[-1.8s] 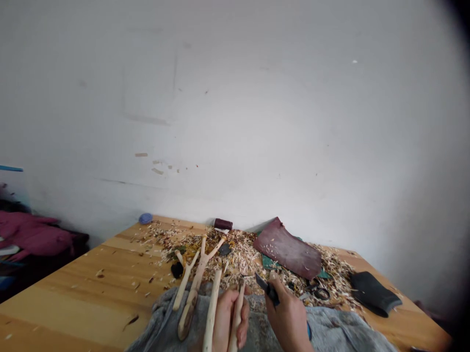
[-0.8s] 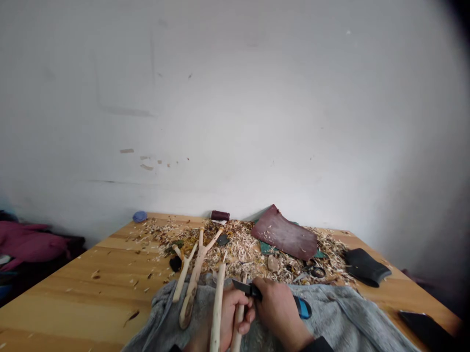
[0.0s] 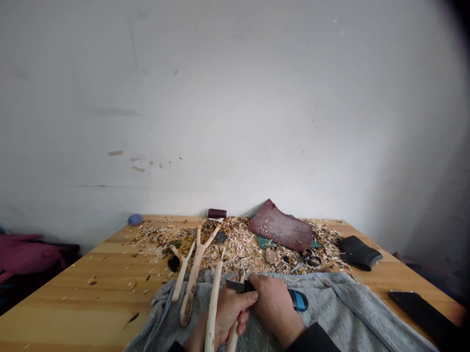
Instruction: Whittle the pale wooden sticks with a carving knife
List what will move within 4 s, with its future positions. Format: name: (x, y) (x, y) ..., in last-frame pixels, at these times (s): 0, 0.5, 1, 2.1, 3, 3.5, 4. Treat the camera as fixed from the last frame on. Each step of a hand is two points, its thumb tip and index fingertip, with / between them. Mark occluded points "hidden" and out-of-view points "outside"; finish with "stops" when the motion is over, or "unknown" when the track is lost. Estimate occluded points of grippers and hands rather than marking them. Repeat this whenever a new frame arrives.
carving knife with black and blue handle: (261, 292) (267, 291) (266, 286) (263, 283) (268, 287) stops
large pale forked wooden stick: (219, 316) (223, 318) (221, 311) (236, 320) (230, 312) (227, 311) (225, 312)
left hand: (262, 291)/(250, 301) (259, 278)/(246, 315) (256, 274)/(245, 311) (265, 305)/(264, 305) (258, 281)/(249, 305) (254, 276)/(247, 298) (256, 276)/(248, 295)
right hand: (254, 289)/(251, 291) (263, 283)/(255, 281) (266, 274)/(256, 268) (260, 284)/(254, 282) stops

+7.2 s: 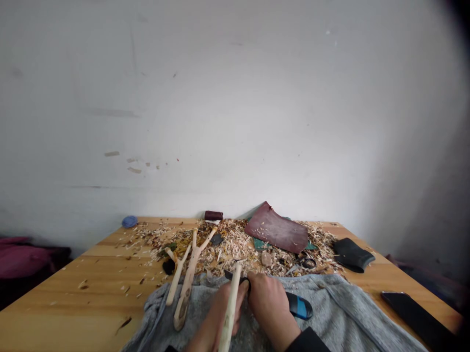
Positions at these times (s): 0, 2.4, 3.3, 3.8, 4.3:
carving knife with black and blue handle: (264, 291) (256, 279) (268, 269) (263, 291) (266, 293)
large pale forked wooden stick: (229, 315) (226, 308) (232, 312) (221, 308) (221, 311)
left hand: (251, 280)/(242, 305) (251, 282)/(247, 296) (250, 283)/(245, 291) (252, 289)/(239, 296) (251, 286)/(245, 299)
right hand: (257, 282)/(250, 286) (249, 275)/(246, 270) (267, 271)/(262, 259) (255, 288)/(251, 291) (258, 286)/(251, 289)

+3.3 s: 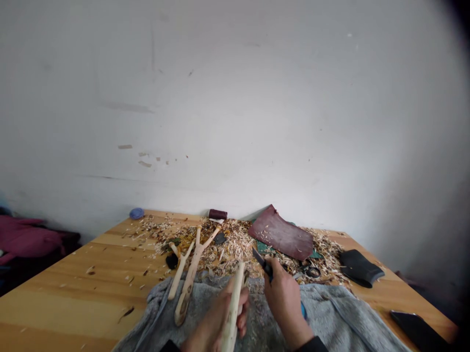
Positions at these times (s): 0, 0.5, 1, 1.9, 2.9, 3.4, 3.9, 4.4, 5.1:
carving knife with black and blue handle: (271, 274) (264, 295) (267, 297) (268, 299) (270, 298) (272, 273) (258, 285) (271, 274) (260, 287)
large pale forked wooden stick: (233, 314) (221, 308) (221, 311) (225, 313) (224, 312) (219, 315) (229, 322) (230, 316) (220, 320)
left hand: (253, 287)/(247, 293) (254, 292)/(240, 298) (253, 289)/(245, 302) (253, 287)/(241, 305) (255, 283)/(250, 299) (256, 287)/(247, 297) (258, 306)/(256, 302) (245, 276)/(247, 291) (245, 289)/(249, 306)
right hand: (269, 275)/(265, 262) (257, 291)/(252, 294) (260, 290)/(252, 292) (258, 289)/(250, 294) (262, 286)/(254, 288) (263, 268)/(263, 271) (256, 289)/(248, 279) (269, 270)/(264, 256) (255, 287)/(244, 266)

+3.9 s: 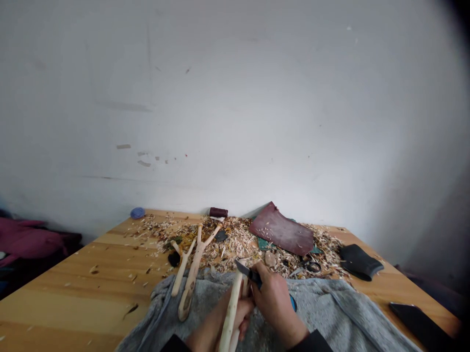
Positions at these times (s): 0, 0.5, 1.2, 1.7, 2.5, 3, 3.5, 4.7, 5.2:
carving knife with black and blue handle: (259, 281) (272, 270) (261, 282) (265, 279) (283, 248) (262, 271) (265, 278) (264, 290) (271, 286)
large pale forked wooden stick: (231, 317) (232, 311) (222, 315) (232, 313) (225, 316) (221, 307) (233, 317) (225, 334) (228, 328)
left hand: (259, 301)/(258, 297) (247, 271)/(249, 286) (247, 284)/(251, 301) (227, 261)/(227, 274) (253, 263)/(251, 270) (249, 267)/(244, 265) (256, 279)/(249, 281) (246, 284)/(248, 291) (250, 282)/(248, 293)
right hand: (258, 284)/(250, 275) (270, 266)/(265, 252) (257, 282)/(246, 262) (256, 272)/(249, 271) (269, 243)/(272, 251) (260, 268)/(254, 268) (261, 275)/(252, 274) (258, 284)/(249, 284) (263, 281)/(255, 278)

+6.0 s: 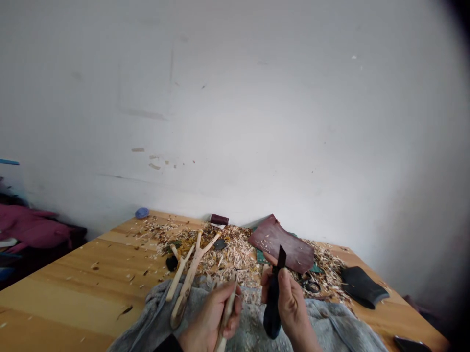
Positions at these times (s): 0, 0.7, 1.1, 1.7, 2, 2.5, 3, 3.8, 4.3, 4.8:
carving knife with black and blue handle: (275, 290) (273, 289) (259, 297) (259, 304) (260, 306) (259, 306) (259, 306) (257, 303) (264, 314) (261, 317)
large pale forked wooden stick: (225, 323) (227, 333) (220, 338) (218, 342) (218, 342) (218, 343) (218, 341) (217, 341) (213, 347) (210, 351)
left hand: (235, 279)/(239, 294) (247, 288)/(241, 295) (248, 294)/(240, 302) (249, 300)/(240, 311) (250, 297)/(239, 309) (245, 297)/(238, 309) (244, 292)/(240, 305) (237, 313)/(241, 304) unknown
right hand: (277, 269)/(261, 257) (266, 272)/(257, 263) (251, 292)/(245, 286) (251, 302)/(245, 303) (248, 303)/(243, 305) (251, 302)/(241, 298) (254, 300)/(242, 289) (256, 298)/(246, 294) (257, 305)/(248, 304) (254, 309)/(243, 308)

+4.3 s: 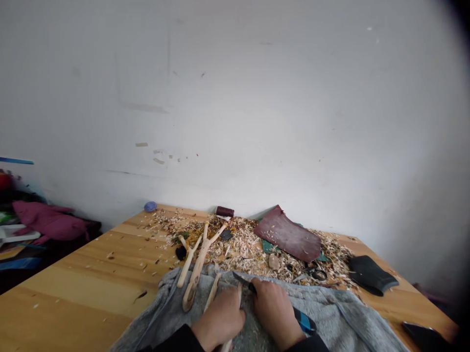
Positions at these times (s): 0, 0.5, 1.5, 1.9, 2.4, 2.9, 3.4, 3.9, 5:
carving knife with black and blue handle: (270, 299) (268, 302) (280, 294) (271, 305) (273, 306) (281, 294) (275, 308) stops
right hand: (263, 291)/(255, 291) (261, 295)/(250, 294) (272, 282)/(263, 279) (262, 295)/(252, 295) (262, 292)/(253, 291) (273, 282)/(264, 278) (265, 297)/(253, 297) (262, 294)/(253, 296) (266, 294)/(256, 295)

